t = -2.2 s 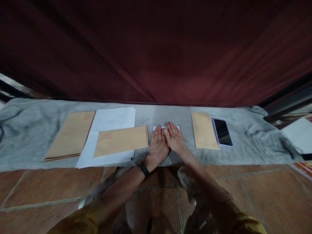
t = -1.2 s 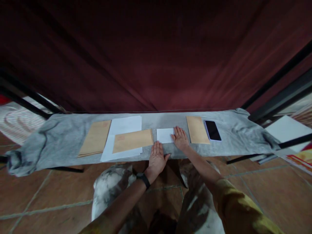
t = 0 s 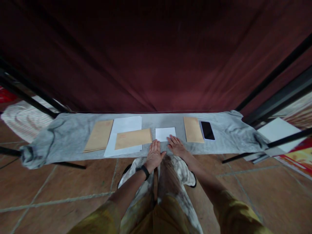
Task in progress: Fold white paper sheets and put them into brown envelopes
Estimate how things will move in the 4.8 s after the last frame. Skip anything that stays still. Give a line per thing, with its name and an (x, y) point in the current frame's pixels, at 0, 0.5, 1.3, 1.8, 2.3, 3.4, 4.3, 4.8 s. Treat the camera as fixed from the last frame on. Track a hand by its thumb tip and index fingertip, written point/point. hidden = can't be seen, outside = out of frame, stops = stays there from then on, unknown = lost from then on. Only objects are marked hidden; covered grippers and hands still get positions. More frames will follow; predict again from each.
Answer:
left hand: (164, 152)/(159, 142) (164, 152)/(159, 142) (164, 152)/(159, 142) (164, 151)/(159, 142) (159, 143)/(163, 139) (159, 131)/(161, 131) (169, 141)/(166, 134) (166, 147)/(163, 138)
right hand: (169, 146)/(167, 139) (170, 147)/(170, 139) (165, 139)/(165, 133) (165, 139)/(166, 133) (168, 142)/(167, 136) (176, 130)/(174, 130) (168, 140)/(167, 133) (168, 136)/(168, 131)

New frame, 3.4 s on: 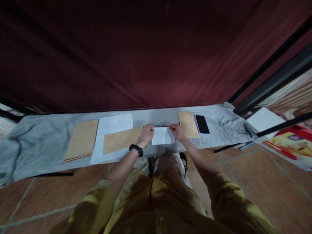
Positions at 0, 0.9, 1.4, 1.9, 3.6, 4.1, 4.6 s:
brown envelope: (124, 140) (124, 140) (124, 140) (124, 140) (126, 139) (126, 140) (118, 143)
left hand: (153, 129)/(154, 129) (163, 139)/(160, 132) (161, 146)/(157, 137) (160, 152)/(155, 142) (138, 147)/(133, 130) (138, 147)/(135, 132) (138, 146)/(138, 128)
right hand: (171, 127)/(169, 127) (162, 138)/(161, 130) (162, 134)/(162, 129) (158, 136)/(158, 130) (144, 132)/(140, 130) (142, 134)/(142, 135) (136, 137)/(135, 137)

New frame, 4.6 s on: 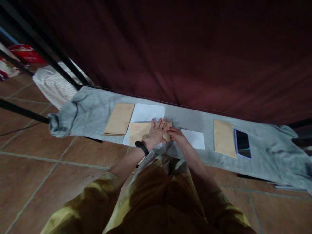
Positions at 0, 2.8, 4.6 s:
brown envelope: (150, 133) (162, 135) (159, 134)
left hand: (166, 141)/(170, 124) (159, 144)/(172, 127) (156, 144)/(166, 125)
right hand: (167, 132)/(166, 131) (176, 140)/(172, 137) (204, 140)/(200, 140)

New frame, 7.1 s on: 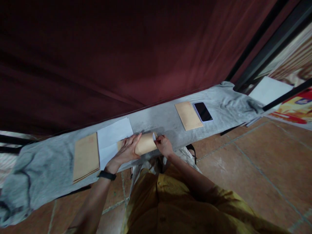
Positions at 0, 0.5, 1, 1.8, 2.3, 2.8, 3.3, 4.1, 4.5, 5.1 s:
brown envelope: (138, 146) (140, 145) (148, 126) (153, 127) stops
left hand: (140, 156)/(140, 134) (140, 155)/(142, 134) (145, 142)/(138, 135) (157, 142)/(154, 143) (155, 141)/(150, 144) (150, 145)/(147, 143) (151, 147)/(153, 144) (162, 154)/(160, 144) (159, 154)/(157, 144) (159, 156)/(153, 146)
right hand: (156, 142)/(155, 143) (157, 142)/(158, 137) (160, 137)/(160, 135) (159, 141)/(161, 140) (172, 141)/(170, 136) (164, 142)/(162, 143) (164, 140)/(162, 140) (162, 143)/(159, 140) (158, 152)/(155, 143) (165, 148)/(162, 141)

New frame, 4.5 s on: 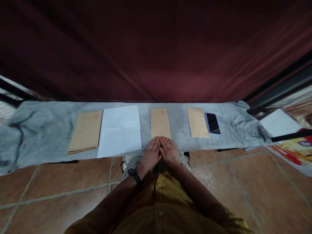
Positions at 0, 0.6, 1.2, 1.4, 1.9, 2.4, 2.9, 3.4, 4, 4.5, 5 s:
left hand: (160, 151)/(161, 140) (160, 152)/(156, 141) (162, 151)/(163, 140) (161, 150)/(162, 140) (162, 151)/(159, 140) (163, 152)/(160, 139) (163, 148)/(160, 136) (158, 148)/(161, 137) (160, 150)/(156, 138) (166, 149)/(164, 137) (163, 149)/(163, 137)
right hand: (160, 149)/(159, 139) (168, 147)/(166, 139) (166, 147)/(163, 139) (162, 148)/(160, 139) (171, 139)/(170, 134) (170, 135)/(170, 134) (172, 132)/(172, 130) (158, 146)/(158, 137) (168, 145)/(168, 136) (169, 145)/(169, 137) (163, 144)/(162, 136)

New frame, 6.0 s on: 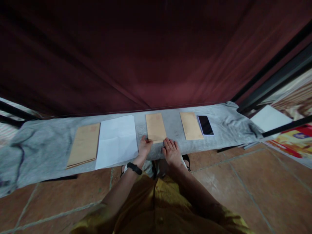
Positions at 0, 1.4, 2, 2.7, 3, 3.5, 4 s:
right hand: (164, 149)/(164, 141) (165, 144)/(163, 146) (159, 152)/(157, 143) (166, 151)/(165, 142) (167, 151)/(165, 142) (157, 153)/(156, 144) (162, 153)/(161, 143)

